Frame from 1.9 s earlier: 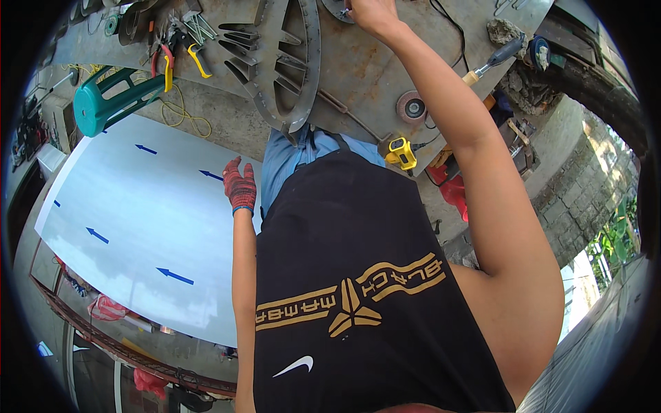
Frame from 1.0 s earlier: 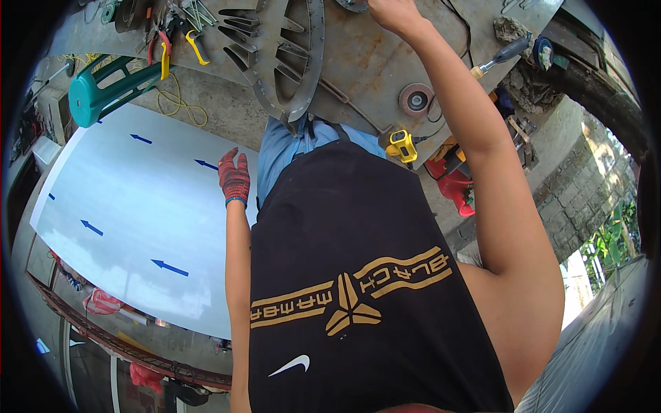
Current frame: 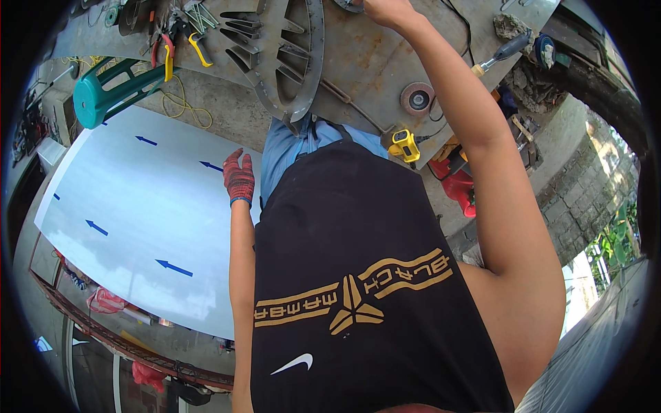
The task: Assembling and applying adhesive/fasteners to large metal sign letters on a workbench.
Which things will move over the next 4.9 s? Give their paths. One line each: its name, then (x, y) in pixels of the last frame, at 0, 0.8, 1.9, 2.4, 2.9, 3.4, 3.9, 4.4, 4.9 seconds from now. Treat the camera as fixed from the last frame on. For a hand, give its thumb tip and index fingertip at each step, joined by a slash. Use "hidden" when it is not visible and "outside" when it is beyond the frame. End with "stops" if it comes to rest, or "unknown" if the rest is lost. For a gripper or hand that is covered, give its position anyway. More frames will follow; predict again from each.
soldering iron with wooden handle: (494, 61) (494, 61) (477, 55) (541, 39) outside outside outside stops
left hand: (247, 156)/(240, 150) (247, 153)/(240, 148) (231, 119)/(226, 112) (238, 117)/(231, 111) (252, 114)/(244, 105) (264, 106)/(251, 96) stops
right hand: (362, 0)/(368, 1) outside (458, 60)/(463, 67) (539, 65)/(544, 57) outside outside outside outside outside

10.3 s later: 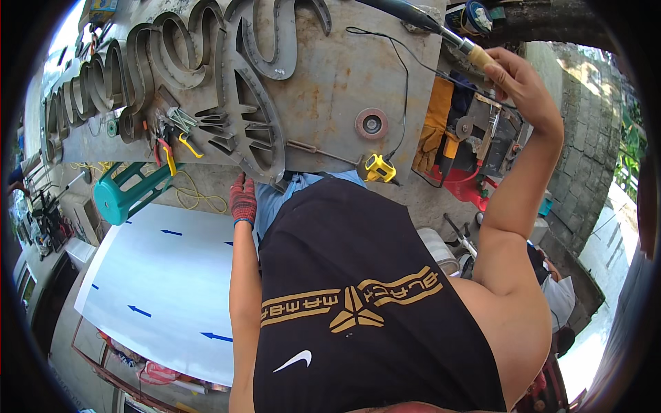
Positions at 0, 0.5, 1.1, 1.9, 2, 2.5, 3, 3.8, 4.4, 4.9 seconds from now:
soldering iron with wooden handle: (446, 33) (434, 50) (418, 44) (422, 51) stops
left hand: (250, 179)/(243, 173) (240, 176)/(234, 168) (234, 182)/(229, 175) (272, 128)/(279, 120) (289, 130)/(296, 123) (347, 200)/(351, 193) (364, 241)/(370, 238) outside (413, 340)/(422, 347) (375, 288)/(396, 293)
right hand: (479, 65)/(475, 59) (420, 73)/(425, 74) (400, 67)/(411, 68) (345, 211)/(355, 206) (347, 224)/(350, 222) (354, 240)/(354, 237) (363, 264)/(361, 262) (362, 243)/(360, 241) (346, 247)/(343, 243) (354, 238)/(351, 234)

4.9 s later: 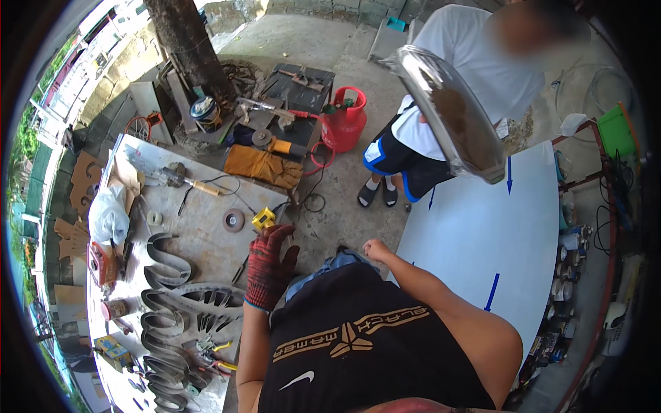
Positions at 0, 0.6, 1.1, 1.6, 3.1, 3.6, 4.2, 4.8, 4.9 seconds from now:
left hand: (294, 251)/(291, 231) (213, 290)/(203, 278) (213, 298)/(203, 292) (227, 289)/(217, 287) (277, 334)/(281, 334) (311, 354)/(316, 352) (312, 343)/(316, 341) (300, 341)/(306, 340) (300, 342)/(305, 340)
right hand: (366, 246)/(363, 248) (289, 196)/(289, 195) (261, 194)/(262, 194) (256, 184)/(256, 186) (183, 258)/(183, 259) (134, 296)/(134, 295) (143, 298)/(144, 300) stops

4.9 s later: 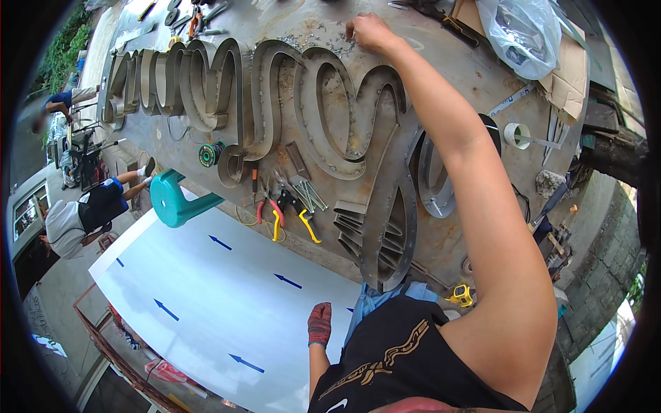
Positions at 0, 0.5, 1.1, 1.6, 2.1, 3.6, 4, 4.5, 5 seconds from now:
left hand: (329, 306)/(329, 305) (333, 307)/(333, 306) (335, 308)/(335, 307) (334, 302)/(333, 300) (319, 285)/(320, 284) (468, 285)/(468, 280) (474, 303)/(476, 298) (352, 270)/(354, 265) (315, 282)/(315, 277)
right hand: (361, 35)/(352, 32) (329, 31)/(321, 29) (322, 33)/(322, 31) (359, 11)/(357, 3) (482, 124)/(482, 118) (431, 335)/(435, 332) (424, 341)/(431, 338) (418, 334)/(422, 329) (443, 276)/(443, 270)

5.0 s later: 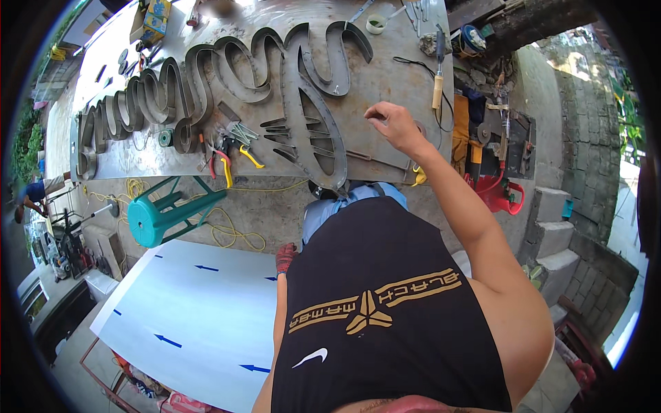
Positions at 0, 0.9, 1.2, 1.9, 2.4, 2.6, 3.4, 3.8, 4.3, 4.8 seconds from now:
left hand: (294, 245)/(293, 240) (324, 253)/(325, 253) (323, 247)/(323, 246) (327, 251)/(328, 250) (330, 252)/(331, 251) (330, 251)/(331, 250) (331, 250)/(332, 250) (324, 243)/(325, 243) (302, 225)/(302, 226) (343, 164)/(339, 141)
right hand: (375, 120)/(373, 116) (355, 89)/(351, 89) (354, 89)/(351, 91) (357, 86)/(350, 87) (359, 85)/(349, 88) (360, 83)/(348, 88) (361, 85)/(349, 89) (382, 67)/(372, 59) (469, 103)/(473, 89) (441, 108)/(435, 86)

